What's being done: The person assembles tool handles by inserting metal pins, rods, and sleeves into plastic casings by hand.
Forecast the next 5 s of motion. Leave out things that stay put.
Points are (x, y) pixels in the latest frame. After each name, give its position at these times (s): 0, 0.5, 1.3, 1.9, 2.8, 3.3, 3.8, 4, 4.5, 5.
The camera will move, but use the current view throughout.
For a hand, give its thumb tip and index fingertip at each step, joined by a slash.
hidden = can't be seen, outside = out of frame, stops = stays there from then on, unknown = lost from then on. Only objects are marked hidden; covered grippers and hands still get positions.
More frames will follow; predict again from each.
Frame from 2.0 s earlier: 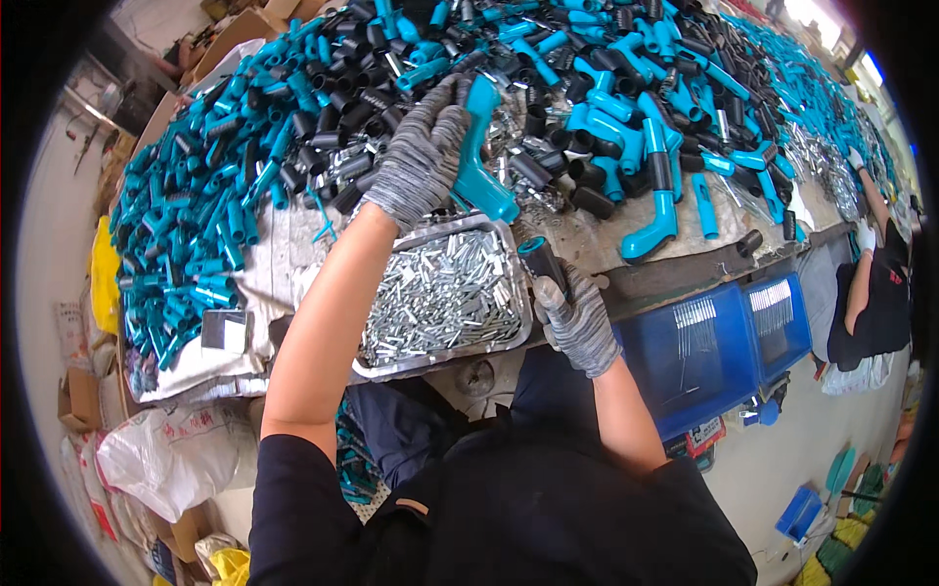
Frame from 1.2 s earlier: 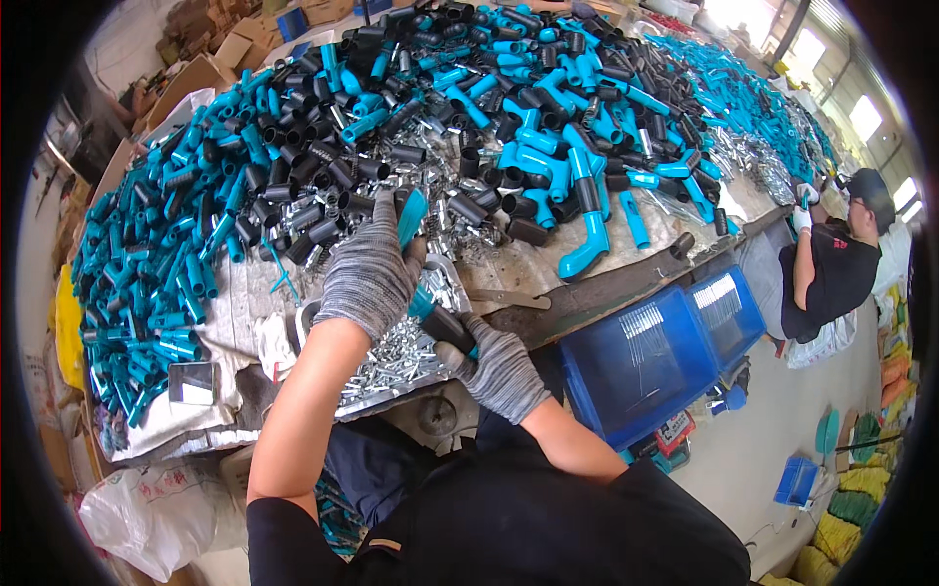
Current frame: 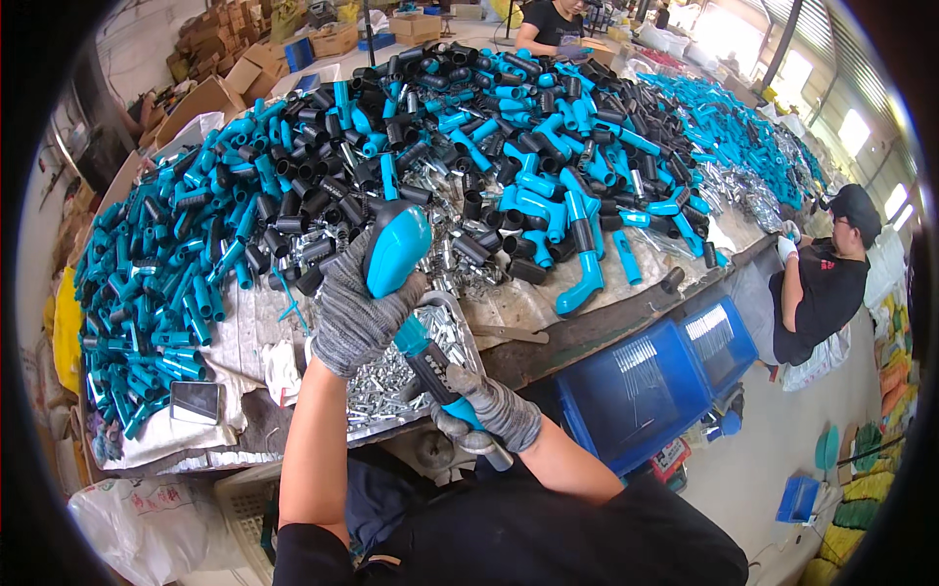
teal pistol-grip handle casing: (396, 264) (404, 257) (412, 301) (416, 296) (480, 269) (602, 354) (621, 354) (613, 349) (611, 345) (619, 329)
teal and black barrel with metal tube: (452, 398) (441, 374) (486, 390) (487, 395) (509, 366) (503, 368) (534, 352) (527, 358) (539, 358) (542, 350)
small metal nozzle insert: hidden hidden hidden hidden hidden hidden (426, 350) (420, 362) (428, 377) (444, 375)
left hand: (421, 277)/(400, 236) (415, 278)/(392, 258) (367, 253)/(405, 251) (370, 268)/(394, 265) (416, 255)/(403, 250) (360, 287)/(353, 278) (423, 361)/(421, 340) (423, 371)/(422, 359) (439, 379)/(432, 347) (447, 385)/(441, 334)
right hand: (448, 369)/(410, 389) (433, 371)/(427, 354) (477, 373)/(444, 398) (461, 383)/(440, 405) (503, 383)/(493, 378) (505, 363)/(466, 349) (495, 356)/(488, 342) (489, 362)/(483, 350) (511, 363)/(497, 351) (510, 362)/(500, 336)

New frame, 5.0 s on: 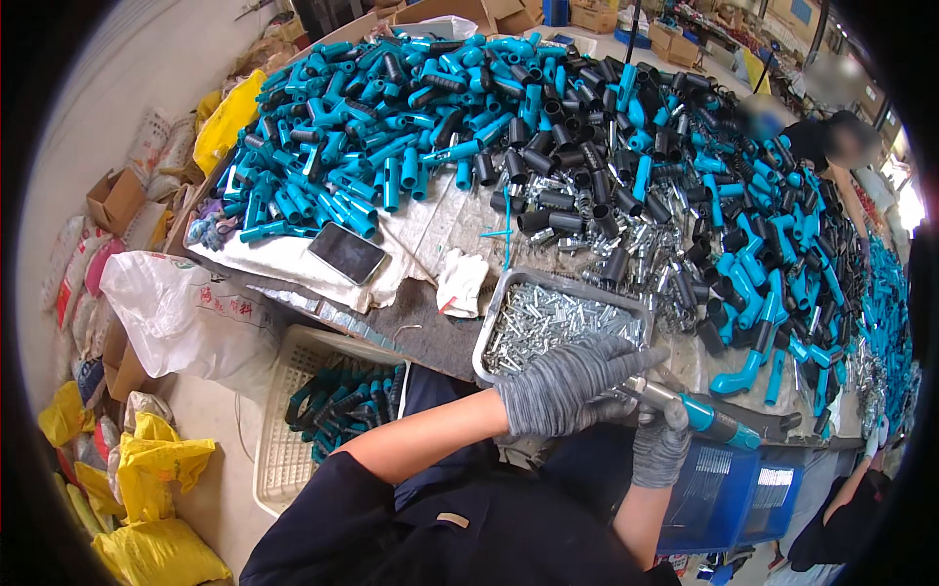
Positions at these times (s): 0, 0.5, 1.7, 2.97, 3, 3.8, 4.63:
teal pistol-grip handle casing: (754, 434) (762, 430) (781, 411) (544, 443) (541, 442) (509, 434) hidden
teal and black barrel with metal tube: (693, 412) (689, 414) (667, 427) (522, 434) (520, 434) hidden hidden
small metal nozzle insert: (628, 384) (620, 392) (600, 430) hidden hidden hidden hidden
left hand: (626, 394)/(647, 349) (626, 397)/(640, 359) (587, 438)/(598, 414) (485, 396)/(488, 391) (484, 395)/(488, 389) (558, 467)/(558, 446) (550, 467)/(535, 456)
right hand: (669, 405)/(666, 378) (671, 407)/(654, 390) (616, 419)/(626, 416) (533, 447)/(542, 439) (533, 447)/(541, 438) (517, 441)/(526, 426) (553, 420)/(534, 422)

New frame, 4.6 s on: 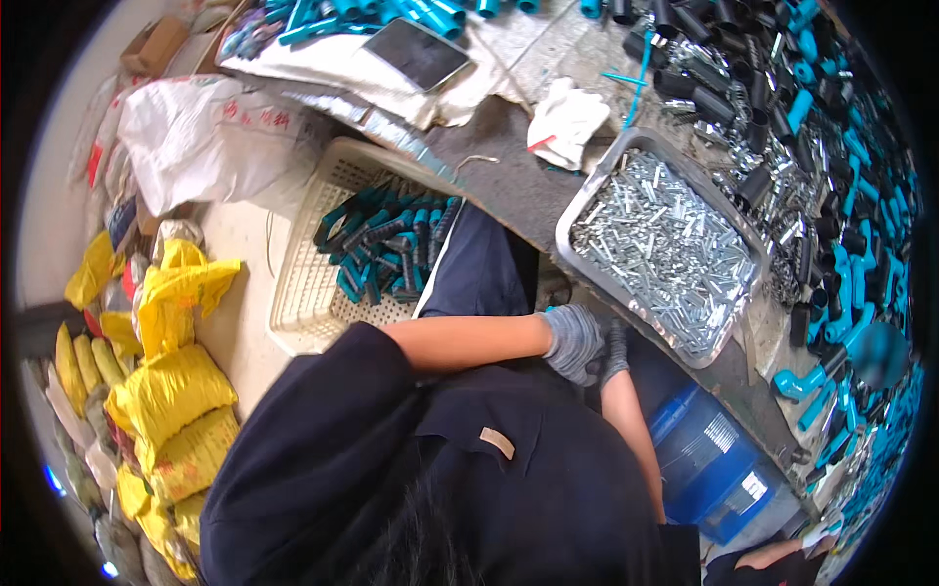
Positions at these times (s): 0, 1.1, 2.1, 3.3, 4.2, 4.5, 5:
long metal piston rod: hidden hidden hidden (810, 206) (709, 183) (717, 235) (676, 231)
short metal sleeve tube: hidden hidden hidden (833, 266) (702, 291) (684, 316) (675, 298)
left hand: (592, 375)/(580, 354) (358, 171)/(355, 162) (576, 213)/(575, 208) (656, 211)/(662, 153) (741, 285)/(743, 230) (746, 321)/(758, 265) (705, 279)/(708, 257)
right hand: (608, 312)/(587, 306) (761, 341)/(750, 316) (822, 145)/(828, 154) (822, 270)/(822, 271) (729, 310)/(679, 288) (724, 328)/(658, 300) (696, 308)/(664, 288)

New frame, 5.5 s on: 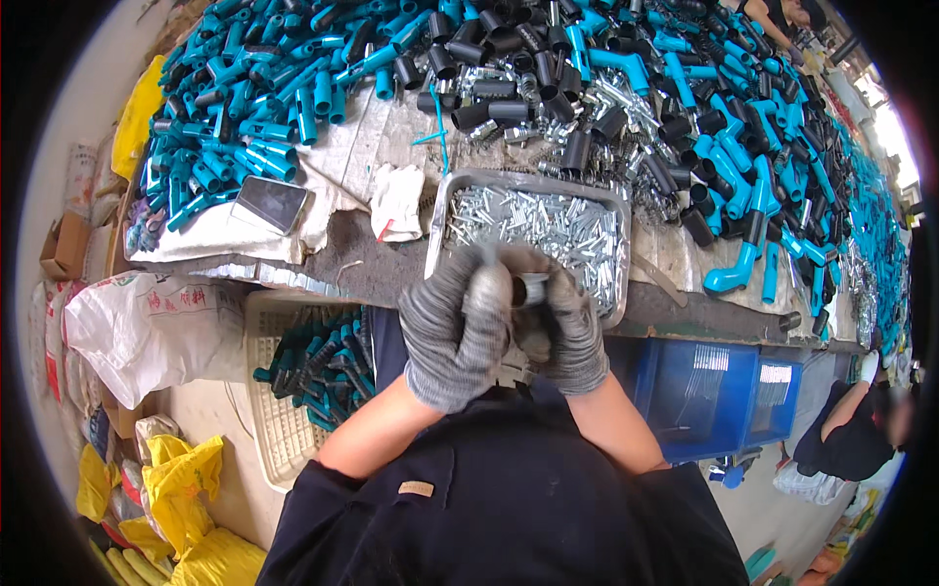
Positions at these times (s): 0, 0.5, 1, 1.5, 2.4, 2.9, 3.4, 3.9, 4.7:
long metal piston rod: (490, 261) (495, 210) (431, 223) (533, 312) (523, 354) (532, 364) (538, 360) (547, 345) (482, 311)
short metal sleeve tube: (525, 290) (525, 281) (539, 284) (600, 284) (579, 375) (573, 381) (578, 375) (570, 346) (525, 314)
left hand: (494, 274)/(517, 259) (505, 236)/(534, 229) (394, 212)/(426, 189) (568, 326)/(553, 281) (549, 379)/(540, 369) (557, 394)/(545, 373) (558, 392)/(554, 373) (575, 360)/(570, 351) (510, 315)/(505, 317)
right hand: (560, 267)/(511, 257) (545, 289)/(504, 284) (534, 301)/(537, 263) (628, 283)/(582, 277) (583, 398)/(578, 360) (574, 390)/(581, 362) (581, 385)/(594, 357) (572, 373)/(557, 346) (619, 394)/(618, 402)

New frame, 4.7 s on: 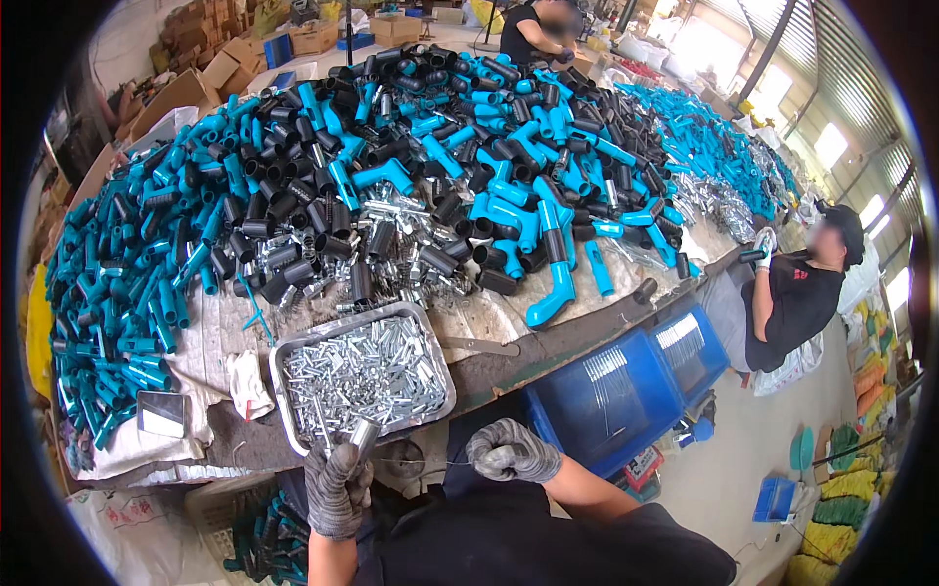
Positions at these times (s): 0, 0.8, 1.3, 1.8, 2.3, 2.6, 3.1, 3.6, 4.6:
long metal piston rod: (329, 451) (379, 466) (377, 467) (380, 466) (373, 465) (383, 469) (300, 455) (363, 437) (355, 439)
short metal sleeve tube: (362, 439) (416, 460) (410, 457) (412, 454) (421, 447) (424, 467) (430, 434) (395, 466) (395, 468)
left hand: (342, 447)/(355, 447) (416, 472)/(410, 459) (404, 471)/(405, 459) (412, 466)/(405, 447) (405, 476)/(396, 451) (412, 481)/(413, 467) (286, 451)/(309, 437) (361, 437)/(378, 429) (353, 447)/(370, 429)
right hand: (485, 460)/(496, 466) (429, 491)/(397, 459) (414, 494)/(391, 464) (406, 491)/(387, 454) (440, 437)/(424, 423) (442, 463)/(428, 443) (451, 429)/(437, 423) (405, 485)/(371, 444) (406, 465)/(365, 448)

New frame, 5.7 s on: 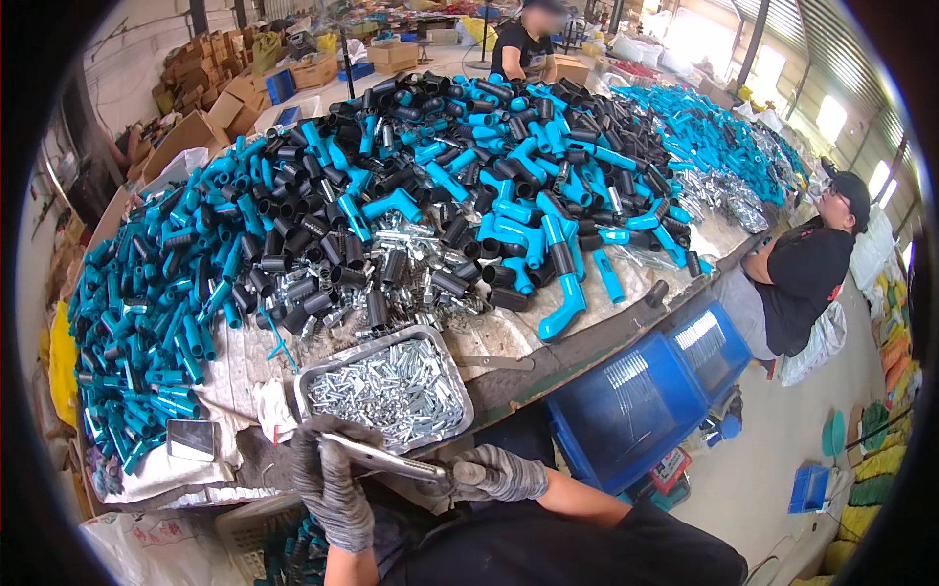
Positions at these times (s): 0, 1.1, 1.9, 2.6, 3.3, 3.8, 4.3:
long metal piston rod: (379, 457) (382, 446) (373, 413) (373, 416) (377, 407) (361, 409) (368, 404)
metal coil spring: hidden hidden (389, 324) (366, 333) hidden hidden hidden
left hand: (330, 442)/(335, 424) (346, 422)/(346, 408) (379, 424)/(370, 418) (384, 426)/(377, 423) (398, 425)/(384, 420) (371, 410)/(374, 421) (382, 407)/(371, 402)
right hand: (460, 476)/(435, 479) (577, 428)/(560, 401) (397, 310)/(409, 301) (400, 307)/(399, 303) (523, 426)/(516, 430) (614, 390)/(614, 389) (608, 398)/(610, 401)

